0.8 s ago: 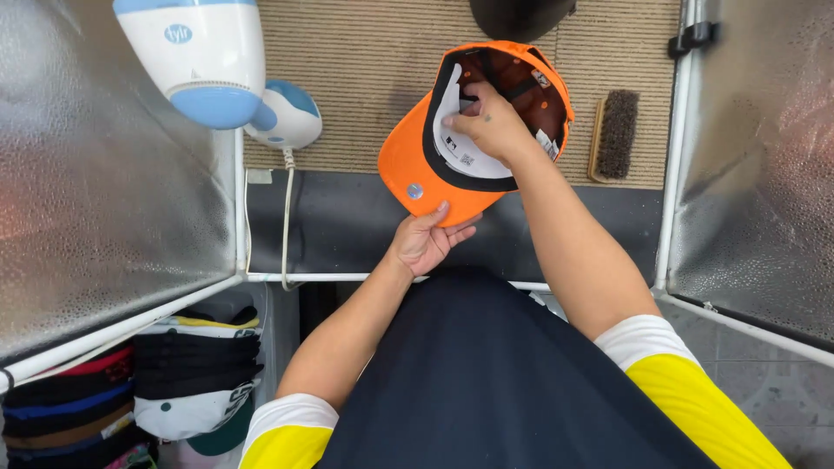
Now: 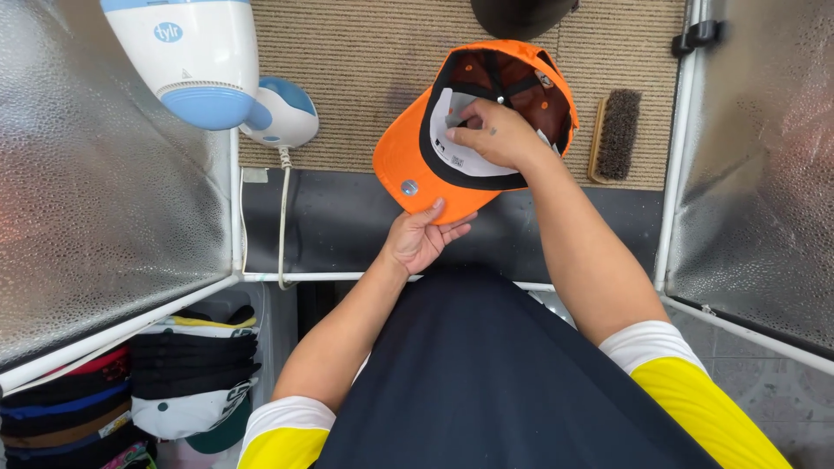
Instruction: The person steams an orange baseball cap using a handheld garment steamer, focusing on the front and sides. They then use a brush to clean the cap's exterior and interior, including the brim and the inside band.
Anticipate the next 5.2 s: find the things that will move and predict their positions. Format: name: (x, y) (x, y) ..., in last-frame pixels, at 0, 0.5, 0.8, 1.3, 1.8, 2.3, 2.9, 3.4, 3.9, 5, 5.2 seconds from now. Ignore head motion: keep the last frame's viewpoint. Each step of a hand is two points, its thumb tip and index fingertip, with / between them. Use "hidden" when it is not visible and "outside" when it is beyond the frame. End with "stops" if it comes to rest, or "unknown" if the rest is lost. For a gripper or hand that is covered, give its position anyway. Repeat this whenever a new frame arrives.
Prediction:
orange baseball cap: (469, 130) (473, 138) (472, 138) (473, 140) (475, 145) (475, 148) (473, 144) (460, 140) (482, 154) (485, 181) (492, 185)
wooden bristle brush: (615, 135) (615, 135) (615, 135) (615, 135) (615, 135) (615, 135) (615, 135) (615, 135) (617, 134) (478, 86) (468, 105)
left hand: (444, 199)/(449, 185) (444, 207)/(457, 194) (448, 210)/(460, 197) (445, 202)/(446, 187) (443, 204)/(445, 188) (443, 204)/(444, 189) (442, 205)/(444, 192) (434, 200)/(435, 188) (426, 202)/(435, 196) (449, 214)/(443, 195) (451, 218)/(445, 198)
right hand: (450, 136)/(462, 120) (455, 111)/(453, 105) (446, 108)/(452, 108) (484, 174)/(482, 149) (498, 189)/(489, 163) (517, 174)/(490, 154) (489, 172)/(470, 151) (524, 115)/(519, 104) (600, 116)/(642, 100) (465, 111)/(462, 63) (460, 127)/(456, 109)

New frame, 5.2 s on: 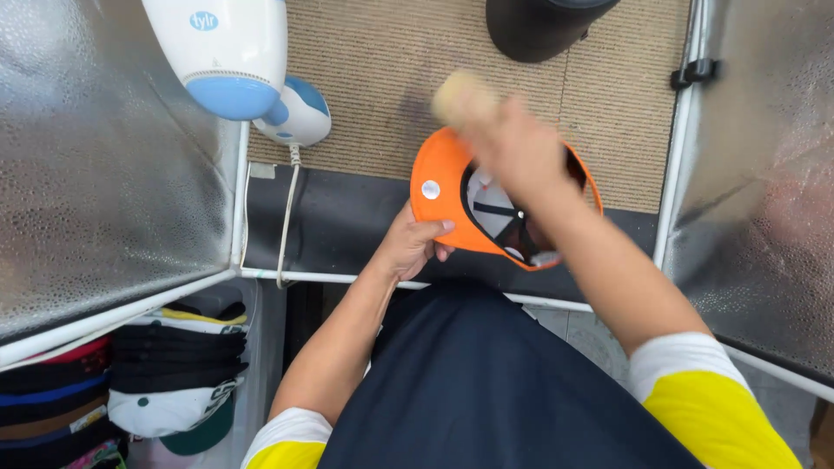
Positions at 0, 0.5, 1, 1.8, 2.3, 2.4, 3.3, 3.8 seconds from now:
orange baseball cap: (498, 195) (503, 167) (503, 177) (496, 155) (493, 148) (480, 127) (484, 136) (484, 141)
wooden bristle brush: (480, 117) (450, 153) (520, 89) (450, 208) (533, 161) (567, 154) (524, 182) (462, 185)
left hand: (456, 225)/(451, 206) (453, 212)/(448, 195) (462, 216)/(451, 195) (403, 166)/(410, 159) (439, 161)/(439, 162) (427, 171)/(431, 183) (419, 194)/(432, 191) (435, 209)/(432, 201)
right hand: (471, 138)/(468, 120) (448, 178)/(442, 143) (505, 107)/(511, 73) (445, 229)/(432, 203) (525, 194)/(535, 143) (565, 169)/(591, 123) (515, 202)/(526, 175) (461, 203)/(464, 174)

